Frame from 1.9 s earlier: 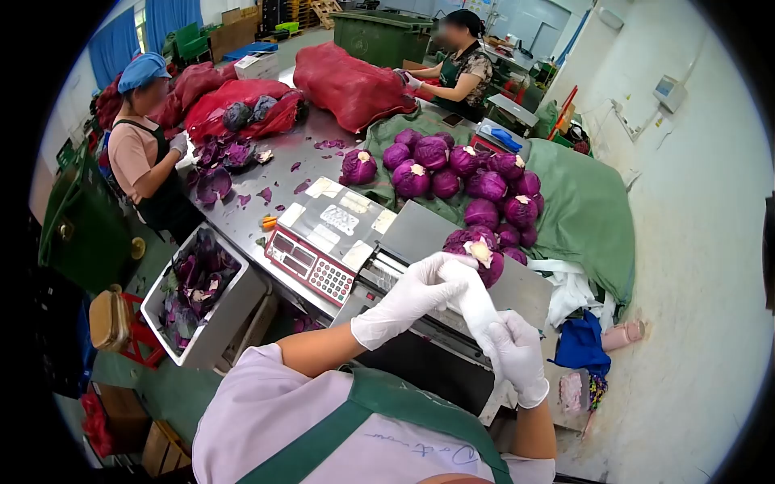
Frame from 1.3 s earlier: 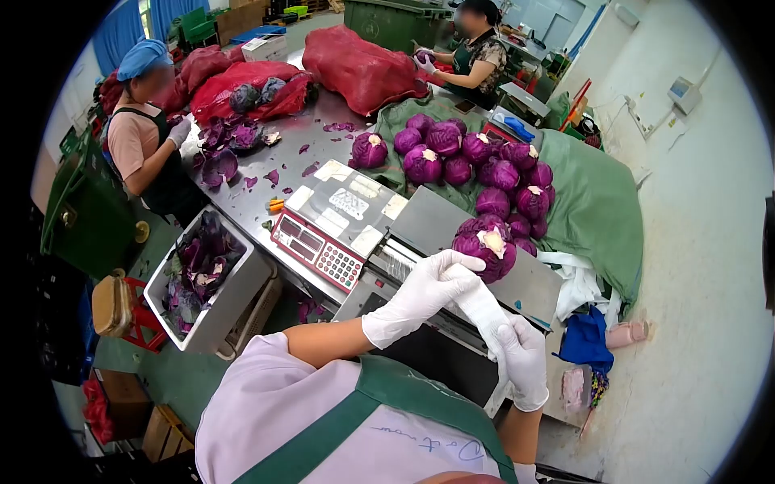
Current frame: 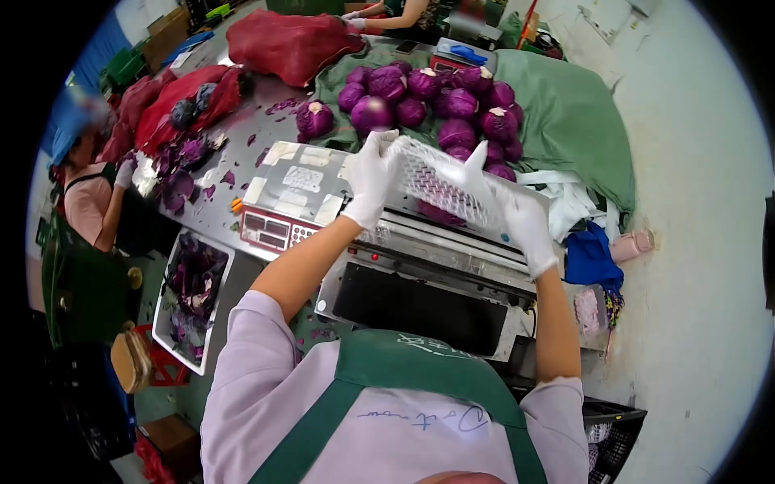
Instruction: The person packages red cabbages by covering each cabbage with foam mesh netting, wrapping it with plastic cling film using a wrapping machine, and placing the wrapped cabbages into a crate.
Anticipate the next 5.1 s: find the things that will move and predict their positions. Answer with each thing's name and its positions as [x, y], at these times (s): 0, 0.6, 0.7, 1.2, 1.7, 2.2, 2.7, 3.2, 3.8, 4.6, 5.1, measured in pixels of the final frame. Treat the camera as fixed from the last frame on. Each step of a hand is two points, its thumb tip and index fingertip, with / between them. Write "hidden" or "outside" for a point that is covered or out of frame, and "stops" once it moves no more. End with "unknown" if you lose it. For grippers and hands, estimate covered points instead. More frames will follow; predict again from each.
red cabbage: [446, 197] [443, 212] [422, 244] [395, 319] [419, 311] [460, 183] [459, 192] [461, 192] [461, 192] [453, 250] [429, 320]
white foam net sleeve: [443, 181] [444, 200] [427, 236] [410, 324] [416, 294] [460, 184] [458, 200] [459, 197] [459, 197] [453, 253] [429, 320]
piece of cling film: hidden hidden hidden hidden hidden hidden hidden hidden [457, 240] [443, 245] [419, 311]
left hand: [399, 139]/[384, 141] [419, 175]/[438, 182] [399, 184]/[431, 199] [379, 237]/[416, 257] [360, 229]/[395, 217] [426, 129]/[444, 132] [435, 156]/[444, 157] [350, 197]/[368, 185] [374, 196]/[377, 205] [439, 225]/[457, 258] [393, 316]/[396, 321]
right hand: [490, 185]/[492, 195] [492, 169]/[476, 166] [483, 190]/[466, 192] [460, 323]/[437, 317] [465, 284]/[434, 278] [502, 152]/[472, 150] [496, 177]/[474, 171] [528, 245]/[519, 223] [544, 252]/[544, 253] [482, 268]/[477, 241] [471, 321]/[453, 323]

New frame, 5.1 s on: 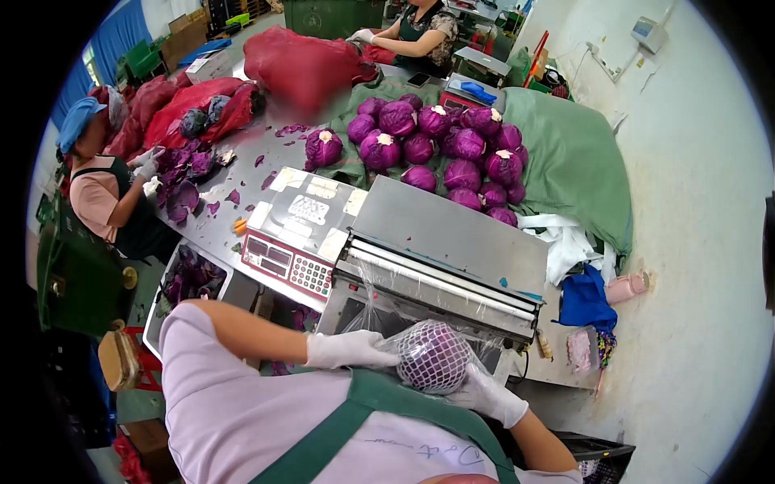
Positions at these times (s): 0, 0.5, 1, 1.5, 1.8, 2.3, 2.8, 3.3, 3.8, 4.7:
red cabbage: [431, 356] [439, 347] [421, 384] [416, 435] outside outside outside outside outside hidden
white foam net sleeve: [431, 356] [439, 347] [421, 383] [419, 433] outside outside outside outside outside hidden
piece of cling film: [421, 346] [436, 350] [421, 383] [424, 427] [402, 480] outside outside outside outside hidden
left hand: [396, 350]/[398, 354] [367, 312]/[375, 328] [393, 386]/[397, 384] [424, 416]/[441, 414] [384, 435]/[410, 437] outside outside outside outside [339, 148]/[309, 125]
right hand: [472, 359]/[453, 358] [520, 364]/[508, 378] [438, 393]/[438, 402] [436, 359]/[442, 367] [405, 449]/[390, 441] outside outside outside outside [510, 310]/[510, 302]

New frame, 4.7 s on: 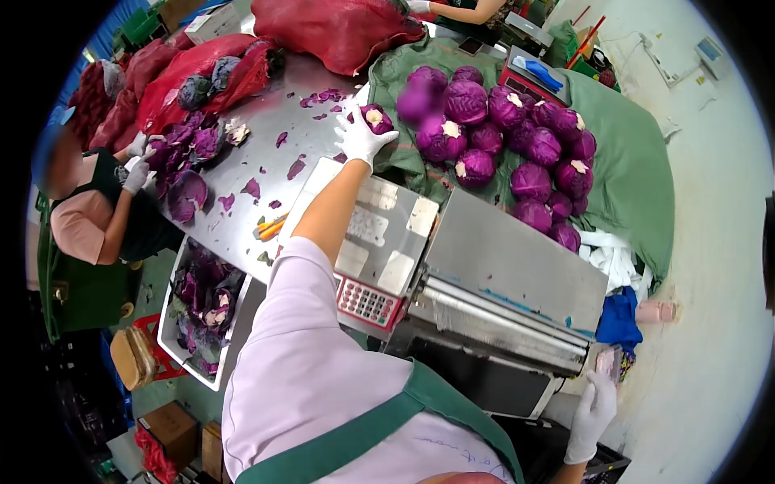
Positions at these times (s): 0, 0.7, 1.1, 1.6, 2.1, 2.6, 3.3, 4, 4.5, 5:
red cabbage: [373, 121] [367, 166] [369, 225] [363, 231] [363, 231] [363, 231] [363, 231] [363, 231] [363, 231] [357, 278]
white foam net sleeve: hidden hidden hidden hidden hidden [644, 301] [553, 436] [474, 370] [355, 198] [355, 266]
left hand: [395, 136]/[353, 102] [375, 188]/[338, 133] [380, 259]/[345, 202] [392, 272]/[364, 224] [337, 317]/[310, 285] [468, 374]/[471, 355] [499, 394]/[498, 383] [375, 310]/[391, 315] [302, 200]/[296, 198] [326, 253]/[348, 245]
right hand: [590, 385]/[590, 377] [589, 362]/[588, 355] [602, 377]/[601, 371] [640, 319]/[638, 316] [601, 242]/[596, 232] [650, 303]/[647, 295] [537, 404]/[509, 386] [438, 341]/[438, 341] [397, 185]/[417, 192] [381, 232]/[361, 236]

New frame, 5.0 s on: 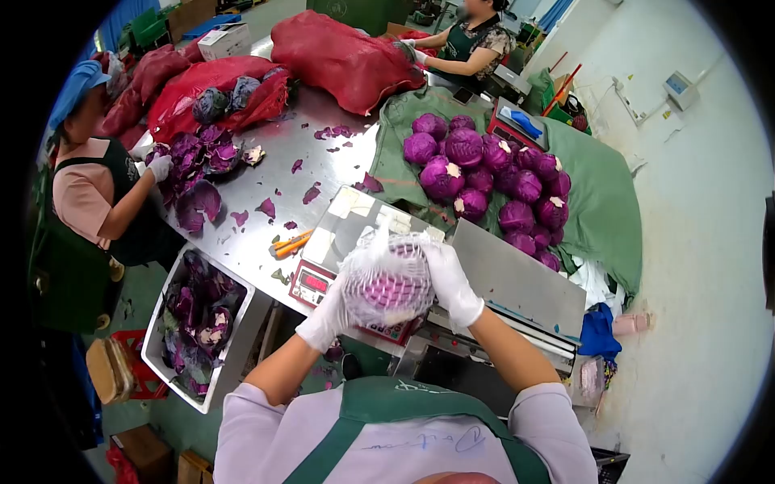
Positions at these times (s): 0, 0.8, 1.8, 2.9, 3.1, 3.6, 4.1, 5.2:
red cabbage: [389, 284] [487, 420] [551, 297] [556, 302] [556, 302] [557, 291] [527, 395] [482, 424]
white foam net sleeve: [389, 273] [484, 412] [547, 303] [552, 305] [552, 305] [554, 290] [524, 395] [481, 424]
piece of cling film: hidden hidden hidden [527, 346] [552, 355] [549, 296] [510, 387] [468, 425]
left hand: [364, 261]/[379, 257] [478, 376]/[497, 367] [551, 272]/[548, 263] [492, 328]/[510, 327] [525, 322]/[519, 328] [548, 305]/[551, 264] [518, 365]/[527, 389] [433, 415]/[434, 421]
right hand: [419, 242]/[399, 246] [522, 383]/[499, 384] [575, 272]/[560, 265] [561, 351]/[559, 349] [596, 357]/[596, 358] [550, 310]/[566, 272] [563, 399]/[532, 373] [515, 422]/[508, 428]

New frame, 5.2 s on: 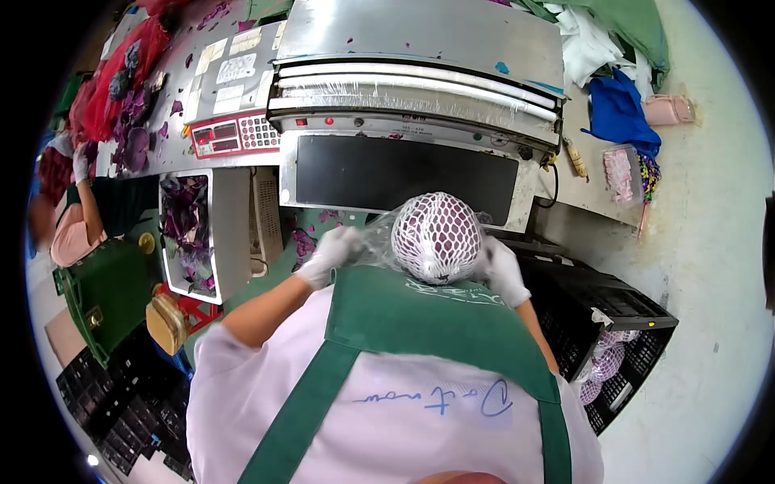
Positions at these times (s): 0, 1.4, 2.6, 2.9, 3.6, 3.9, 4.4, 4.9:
red cabbage: [437, 237] [357, 312] [554, 389] [562, 420] hidden hidden hidden hidden
white foam net sleeve: [437, 237] [358, 310] [553, 389] [562, 420] hidden hidden hidden hidden
piece of cling film: [424, 240] [359, 306] [553, 389] [562, 420] hidden hidden hidden hidden
left hand: [356, 229]/[363, 237] [337, 232]/[375, 262] [566, 366]/[570, 356] [547, 352]/[557, 341] [237, 91]/[249, 65] outside outside outside
right hand: [490, 233]/[479, 243] [409, 261]/[392, 250] [570, 398]/[568, 388] [609, 404]/[624, 399] [540, 216]/[536, 211] [531, 214]/[524, 198] stops

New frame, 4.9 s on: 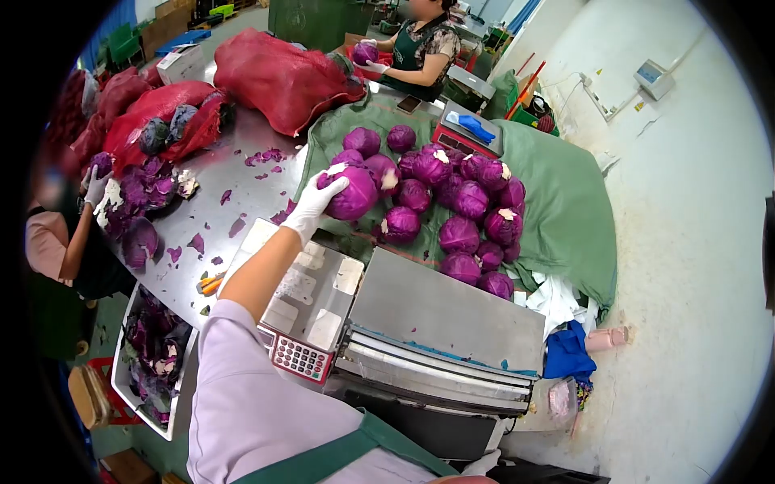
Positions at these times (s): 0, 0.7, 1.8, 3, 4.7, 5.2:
red cabbage: [349, 192] [283, 301] [269, 283] [269, 283] [270, 294] [240, 424]
white foam net sleeve: hidden hidden hidden [514, 474] [278, 271] [270, 404]
left hand: [345, 180]/[339, 171] [284, 308]/[251, 260] [248, 350]/[229, 329] [498, 457]/[495, 442] [247, 279]/[247, 278] [231, 344]/[270, 351]
right hand: [498, 443]/[490, 431] [547, 429]/[549, 424] [547, 331]/[546, 323] [491, 458]/[486, 446] [309, 270]/[298, 273] [294, 373]/[280, 374]

